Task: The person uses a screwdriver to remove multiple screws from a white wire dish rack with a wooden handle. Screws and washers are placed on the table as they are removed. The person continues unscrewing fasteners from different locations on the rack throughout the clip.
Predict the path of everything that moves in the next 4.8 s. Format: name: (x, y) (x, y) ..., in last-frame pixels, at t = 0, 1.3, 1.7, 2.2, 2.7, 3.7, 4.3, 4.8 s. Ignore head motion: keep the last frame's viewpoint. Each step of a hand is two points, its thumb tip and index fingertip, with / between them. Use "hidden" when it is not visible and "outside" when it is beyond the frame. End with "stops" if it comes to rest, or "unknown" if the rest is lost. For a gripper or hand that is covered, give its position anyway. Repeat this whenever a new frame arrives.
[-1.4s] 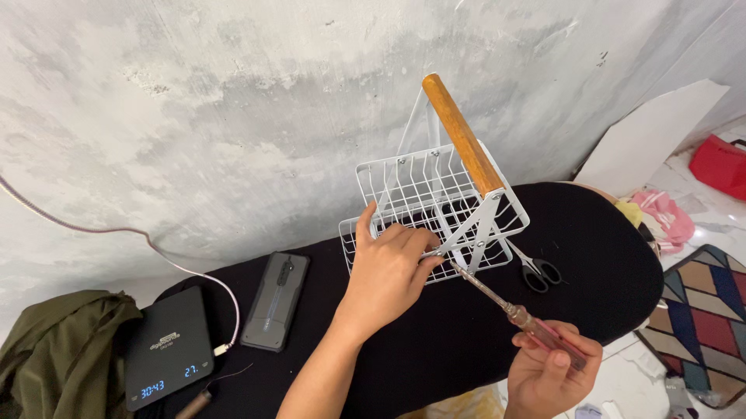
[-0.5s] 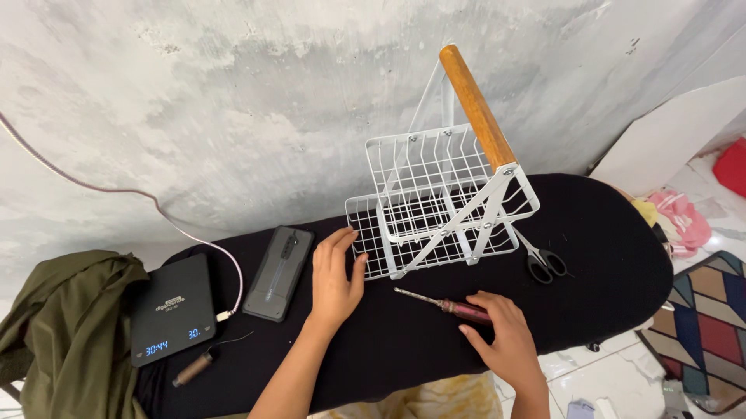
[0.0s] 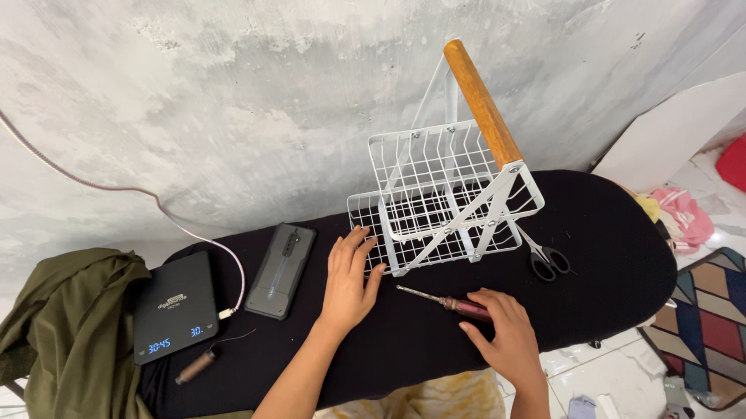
screwdriver with pink translucent handle: (449, 304) (537, 314) (520, 304) (518, 309) (515, 309) (510, 312) (518, 305) (522, 303)
left hand: (383, 265)/(375, 237) (458, 231)/(454, 224) (463, 242)/(463, 231) (459, 240)/(459, 232) stops
right hand: (461, 323)/(473, 296) (556, 340)/(568, 326) (539, 331)/(551, 320) (534, 336)/(552, 325) (530, 337)/(551, 325) (522, 350)/(545, 344) (554, 337)/(560, 323) (561, 337)/(564, 317)

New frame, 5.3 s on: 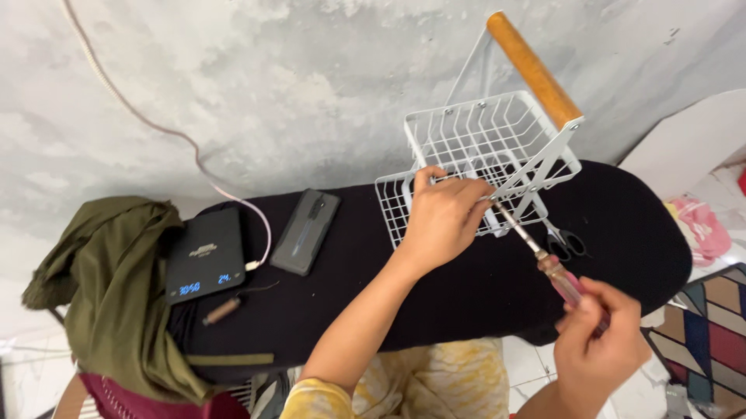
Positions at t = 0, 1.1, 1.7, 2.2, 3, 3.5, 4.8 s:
screwdriver with pink translucent handle: (549, 265) (549, 266) (546, 279) (535, 281) (530, 276) (533, 282) (530, 275)
right hand: (584, 294)/(590, 281) (577, 289)/(586, 284) (595, 323)/(605, 291) (572, 323)/(582, 313) (536, 315)/(568, 306) (563, 309)/(581, 293) (539, 305)/(562, 299)

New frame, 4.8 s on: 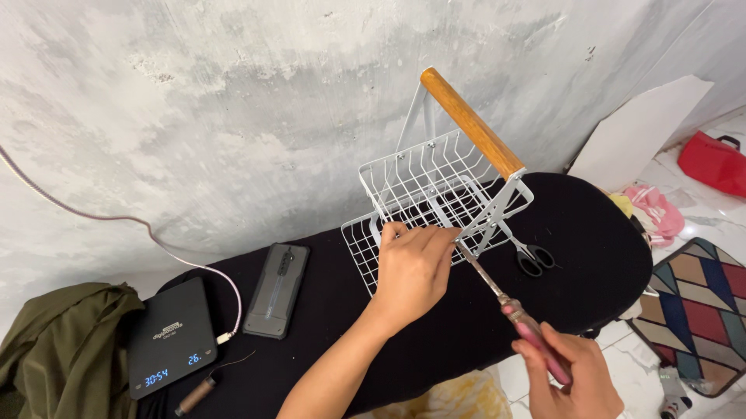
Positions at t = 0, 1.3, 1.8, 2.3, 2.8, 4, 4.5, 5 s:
screwdriver with pink translucent handle: (512, 308) (513, 306) (545, 296) stops
left hand: (451, 244)/(458, 235) (449, 246)/(456, 235) (462, 255)/(455, 232) (486, 234)/(490, 222) stops
right hand: (526, 339)/(546, 329) (545, 337)/(542, 324) (562, 327)/(572, 314) (564, 321)/(576, 311) (559, 321)/(571, 311) (566, 320)/(587, 307) (587, 316)/(596, 293) (587, 319)/(588, 295)

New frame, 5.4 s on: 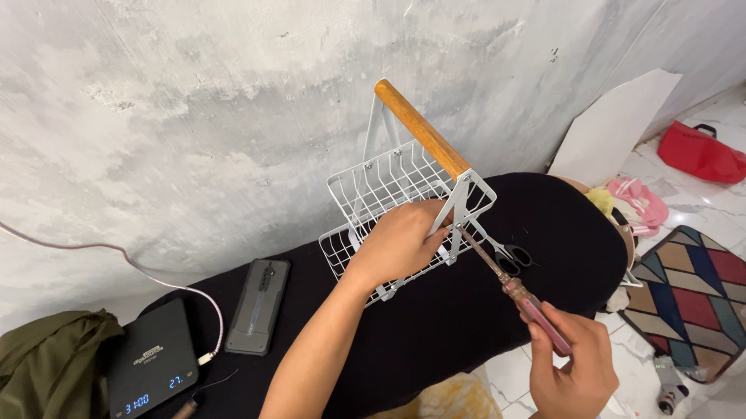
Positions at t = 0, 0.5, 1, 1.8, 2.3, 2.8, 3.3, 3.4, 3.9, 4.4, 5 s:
screwdriver with pink translucent handle: (513, 287) (511, 291) (512, 288) (504, 293) (508, 293) (508, 294) (513, 290) (512, 292) (509, 293) (490, 308) (488, 311)
left hand: (446, 233)/(453, 222) (446, 234)/(452, 224) (445, 234)/(452, 226) (446, 232)/(453, 224) (446, 236)/(451, 227) (447, 236)/(452, 228) (446, 236)/(452, 229) (446, 237)/(452, 228) (439, 242)/(432, 212) (412, 251)/(414, 241) (414, 251)/(420, 243)
right hand: (534, 320)/(551, 307) (522, 331)/(541, 315) (530, 318)/(541, 312) (511, 327)/(526, 316) (522, 320)/(533, 311) (514, 328)/(542, 315) (536, 317)/(546, 305) (543, 317)/(536, 304) (533, 321)/(540, 304) (515, 333)/(520, 316) (510, 339)/(516, 324)

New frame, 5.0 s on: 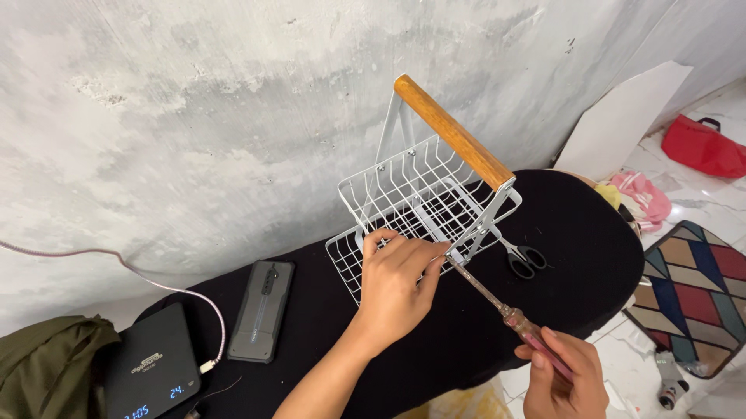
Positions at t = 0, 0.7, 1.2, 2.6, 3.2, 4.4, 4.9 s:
right hand: (538, 347)/(545, 332) (551, 360)/(557, 352) (525, 361)/(545, 355) (529, 349)/(542, 345) (524, 350)/(544, 341) (554, 344)/(578, 340) (558, 337)/(572, 330)

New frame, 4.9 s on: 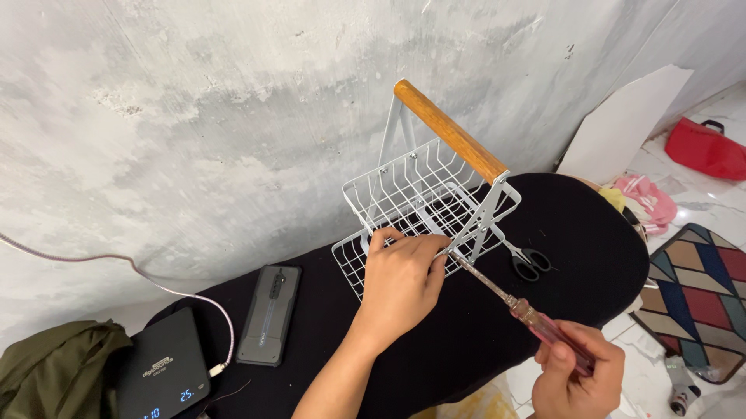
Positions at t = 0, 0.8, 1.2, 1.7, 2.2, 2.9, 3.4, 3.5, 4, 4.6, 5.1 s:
right hand: (558, 335)/(572, 328) (544, 342)/(563, 336) (549, 341)/(582, 325) (548, 347)/(588, 341) (567, 340)/(582, 325) (560, 346)/(576, 337) (533, 350)/(565, 339) (548, 348)/(578, 340) (536, 352)/(558, 346) (548, 342)/(559, 336) (567, 341)/(581, 332)

